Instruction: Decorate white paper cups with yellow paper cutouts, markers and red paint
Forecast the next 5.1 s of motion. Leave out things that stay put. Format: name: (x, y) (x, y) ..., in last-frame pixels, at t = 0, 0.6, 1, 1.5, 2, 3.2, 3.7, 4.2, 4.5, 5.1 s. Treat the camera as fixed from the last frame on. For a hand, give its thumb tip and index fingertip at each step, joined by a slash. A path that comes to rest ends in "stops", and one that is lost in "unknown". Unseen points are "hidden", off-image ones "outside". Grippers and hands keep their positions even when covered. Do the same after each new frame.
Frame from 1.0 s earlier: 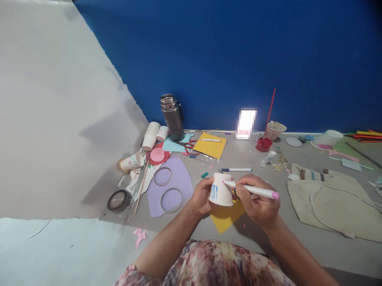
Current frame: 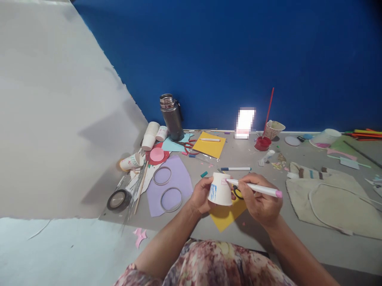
white paper cup with blue and pink drawings: (221, 189) (221, 189) (221, 189) (220, 188) (220, 182) (231, 190) (226, 183) (226, 181) stops
white marker with pink end: (255, 188) (254, 189) (256, 186) (253, 188) (252, 175) (250, 170) (255, 170) (271, 171) (264, 195) (264, 196)
left hand: (214, 178)/(233, 178) (213, 178)/(231, 177) (214, 178)/(233, 178) (213, 178)/(232, 177) (213, 175)/(222, 173) (224, 212)/(227, 170) (226, 204)/(221, 169) (227, 200)/(220, 165) stops
right hand: (241, 181)/(238, 186) (240, 183)/(238, 190) (242, 181)/(239, 186) (241, 182)/(238, 188) (242, 171)/(239, 169) (236, 174)/(234, 172) (243, 168)/(241, 164) (256, 169)/(249, 164) (250, 191)/(246, 193) (248, 190)/(245, 193)

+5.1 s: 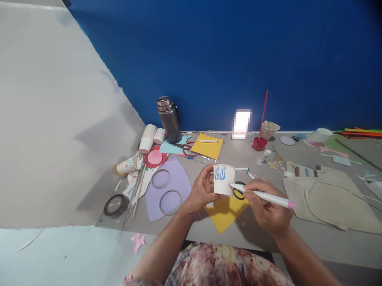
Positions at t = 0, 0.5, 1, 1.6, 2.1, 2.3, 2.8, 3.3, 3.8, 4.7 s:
white marker with pink end: (263, 195) (264, 195) (263, 197) (263, 201) (267, 200) (266, 197) (265, 197) (268, 199) (267, 201) (264, 205)
right hand: (247, 190)/(243, 193) (247, 190)/(244, 193) (247, 192)/(244, 195) (247, 194)/(244, 199) (249, 193)/(246, 197) (248, 191)/(245, 195) (248, 191)/(245, 196) (251, 193)/(248, 197) (250, 194)/(247, 198) (245, 198)/(242, 202)

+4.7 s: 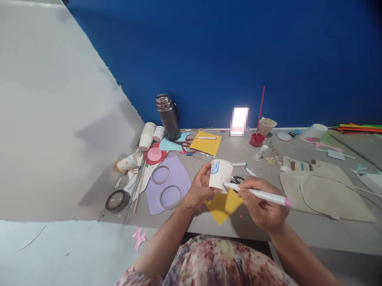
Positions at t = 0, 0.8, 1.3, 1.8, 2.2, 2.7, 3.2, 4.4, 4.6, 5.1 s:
white paper cup with blue and pink drawings: (221, 176) (221, 175) (220, 175) (222, 176) (222, 176) (222, 176) (222, 177) (215, 170) (223, 170) (230, 158)
white marker with pink end: (258, 194) (258, 195) (263, 193) (258, 192) (264, 191) (260, 193) (257, 192) (265, 172) (253, 161) (254, 154)
left hand: (220, 193)/(215, 162) (220, 192)/(216, 162) (220, 192)/(216, 163) (221, 194)/(216, 164) (221, 194)/(216, 163) (221, 193)/(215, 163) (223, 195)/(217, 164) (210, 177)/(218, 163) (220, 178)/(219, 160) (226, 170)/(219, 153)
right hand: (241, 188)/(238, 192) (240, 188)/(239, 192) (245, 187)/(243, 192) (243, 186)/(240, 192) (248, 185)/(245, 192) (245, 187)/(241, 193) (241, 186)/(238, 193) (251, 168)/(246, 162) (244, 159)/(241, 155) (244, 151)/(243, 150)

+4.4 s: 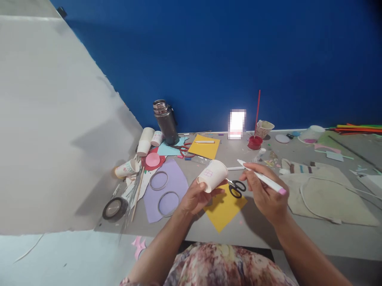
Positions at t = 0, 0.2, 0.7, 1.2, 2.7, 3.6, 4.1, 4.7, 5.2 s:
white paper cup with blue and pink drawings: (213, 176) (221, 175) (228, 163) (221, 159) (220, 164) (230, 173) stops
white marker with pink end: (263, 177) (251, 166) (252, 158) (244, 165) (239, 169) (257, 169) (256, 168) (254, 169) (253, 170)
left hand: (207, 184)/(216, 168) (217, 185)/(217, 165) (224, 176)/(217, 158) (216, 164)/(212, 159) (224, 176)/(212, 156) (226, 185)/(223, 161) stops
right hand: (248, 174)/(243, 168) (241, 164)/(238, 160) (241, 155)/(241, 154) (232, 161)/(234, 160) (229, 166)/(230, 165) (245, 164)/(244, 166) (245, 164)/(244, 166) (243, 165)/(242, 168) (242, 167)/(241, 169)

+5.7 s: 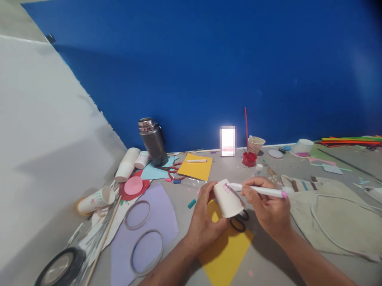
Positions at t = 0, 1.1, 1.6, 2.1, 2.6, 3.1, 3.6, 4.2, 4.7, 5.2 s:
white paper cup with blue and pink drawings: (228, 198) (229, 199) (229, 198) (231, 199) (231, 199) (228, 196) (228, 199) (220, 190) (223, 197) (213, 183)
white marker with pink end: (258, 190) (257, 192) (261, 192) (263, 190) (265, 189) (270, 187) (262, 183) (240, 184) (235, 189) (256, 166)
left hand: (226, 216)/(220, 184) (226, 216)/(220, 185) (226, 217)/(220, 185) (225, 218)/(220, 183) (226, 218)/(220, 183) (229, 217)/(219, 182) (228, 221)/(220, 182) (220, 211)/(207, 171) (215, 212)/(216, 181) (214, 202)/(203, 173)
right hand: (244, 185)/(243, 189) (244, 187)/(243, 193) (247, 187)/(245, 193) (248, 184)/(248, 188) (250, 184)/(250, 188) (255, 182)/(254, 186) (249, 181)/(245, 172) (228, 205)/(228, 176) (230, 209)/(222, 179) (247, 166)/(238, 168)

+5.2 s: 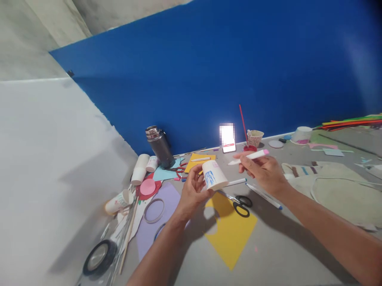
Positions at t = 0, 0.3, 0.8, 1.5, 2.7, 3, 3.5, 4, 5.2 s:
white paper cup with blue and pink drawings: (214, 176) (211, 179) (226, 193) (225, 189) (216, 187) (212, 184) (214, 188) (205, 183) (199, 178)
white marker with pink end: (249, 157) (253, 169) (241, 182) (240, 181) (244, 177) (246, 178) (248, 184) (231, 194) (227, 207)
left hand: (217, 191)/(205, 168) (211, 191)/(201, 171) (221, 210)/(218, 181) (222, 205)/(214, 177) (213, 199)/(209, 175) (212, 197)/(206, 175) (214, 203)/(211, 178) (210, 190)/(198, 173) (200, 185)/(195, 170)
right hand: (241, 157)/(235, 160) (244, 168)/(239, 169) (235, 186)/(229, 179) (233, 201)/(228, 177) (237, 178)/(232, 175) (238, 179)/(233, 175) (239, 184)/(239, 185) (234, 199)/(222, 191) (237, 183)/(236, 184)

